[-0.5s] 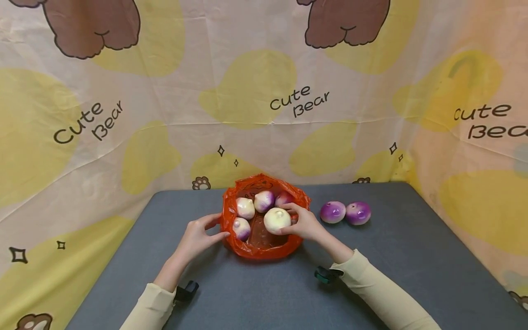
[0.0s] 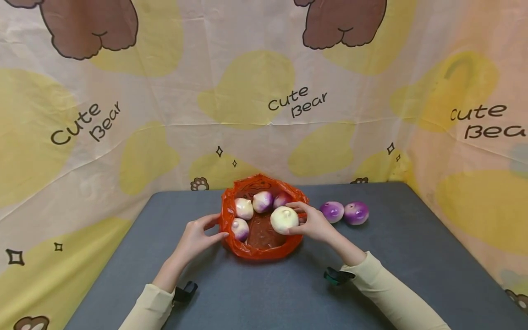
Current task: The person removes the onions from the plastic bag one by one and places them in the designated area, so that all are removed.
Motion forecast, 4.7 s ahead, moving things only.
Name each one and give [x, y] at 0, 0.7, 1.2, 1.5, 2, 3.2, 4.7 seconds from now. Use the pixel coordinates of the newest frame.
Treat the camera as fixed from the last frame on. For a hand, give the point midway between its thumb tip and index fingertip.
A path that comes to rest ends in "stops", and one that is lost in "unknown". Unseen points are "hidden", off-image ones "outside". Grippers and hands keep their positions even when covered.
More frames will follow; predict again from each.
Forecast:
white onion with purple base: [284, 220] [299, 219] [312, 217] [323, 217] [338, 215] [382, 210] [382, 216]
right hand: [282, 219] [297, 218] [310, 217] [321, 216] [338, 214] [380, 208] [381, 214]

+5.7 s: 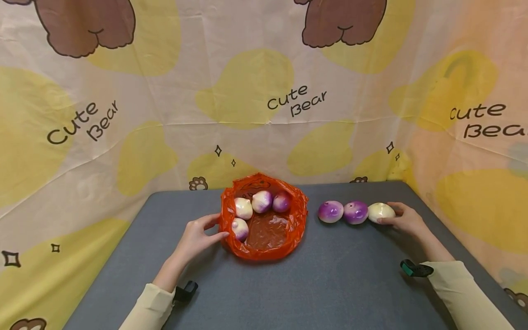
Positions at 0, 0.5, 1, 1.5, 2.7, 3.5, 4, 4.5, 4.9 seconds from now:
right hand: [381, 213] [383, 211] [390, 208] [376, 203] [296, 204] [263, 213] [248, 221] [239, 225] [235, 226]

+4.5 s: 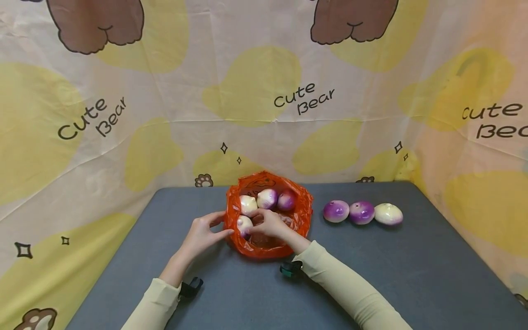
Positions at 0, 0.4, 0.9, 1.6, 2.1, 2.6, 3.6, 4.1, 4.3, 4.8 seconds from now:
purple and white onion: [244, 226] [244, 226] [244, 226] [244, 227] [248, 226] [252, 224] [262, 224] [275, 223] [282, 224] [297, 226]
right hand: [243, 223] [239, 224] [237, 226] [237, 227] [242, 225] [248, 222] [258, 222] [272, 223] [278, 224] [294, 226]

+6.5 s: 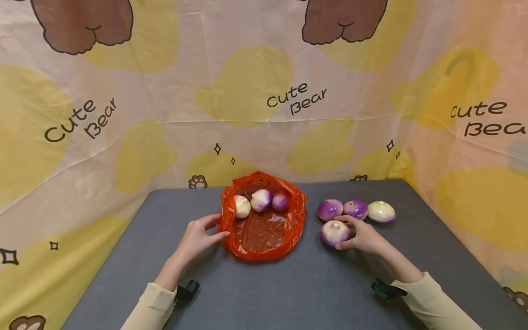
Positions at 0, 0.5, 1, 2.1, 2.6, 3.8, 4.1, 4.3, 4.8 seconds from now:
right hand: [332, 233] [335, 233] [335, 234] [336, 234] [342, 230] [311, 209] [293, 205] [281, 205] [261, 202]

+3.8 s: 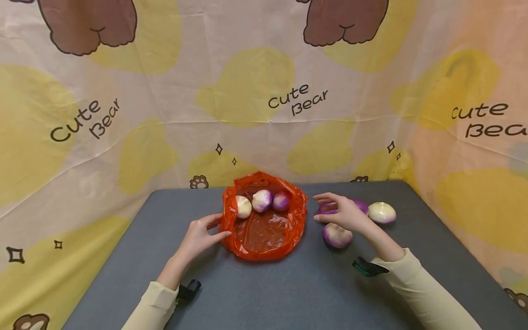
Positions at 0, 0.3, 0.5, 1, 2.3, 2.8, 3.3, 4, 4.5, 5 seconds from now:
right hand: [311, 209] [293, 206] [282, 205] [262, 202] [241, 205] [239, 205] [238, 205] [235, 207] [234, 210] [231, 211]

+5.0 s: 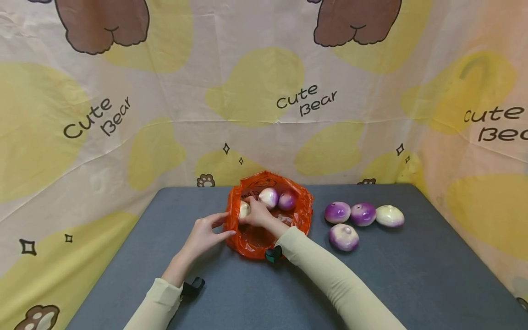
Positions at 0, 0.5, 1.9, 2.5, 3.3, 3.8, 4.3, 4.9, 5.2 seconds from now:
white onion: [244, 211] [246, 212] [259, 210] [277, 210] [306, 209] [328, 209] [350, 210] [369, 220] [375, 227]
right hand: [238, 211] [240, 213] [255, 210] [273, 209] [303, 207] [325, 207] [348, 208] [367, 219] [373, 226]

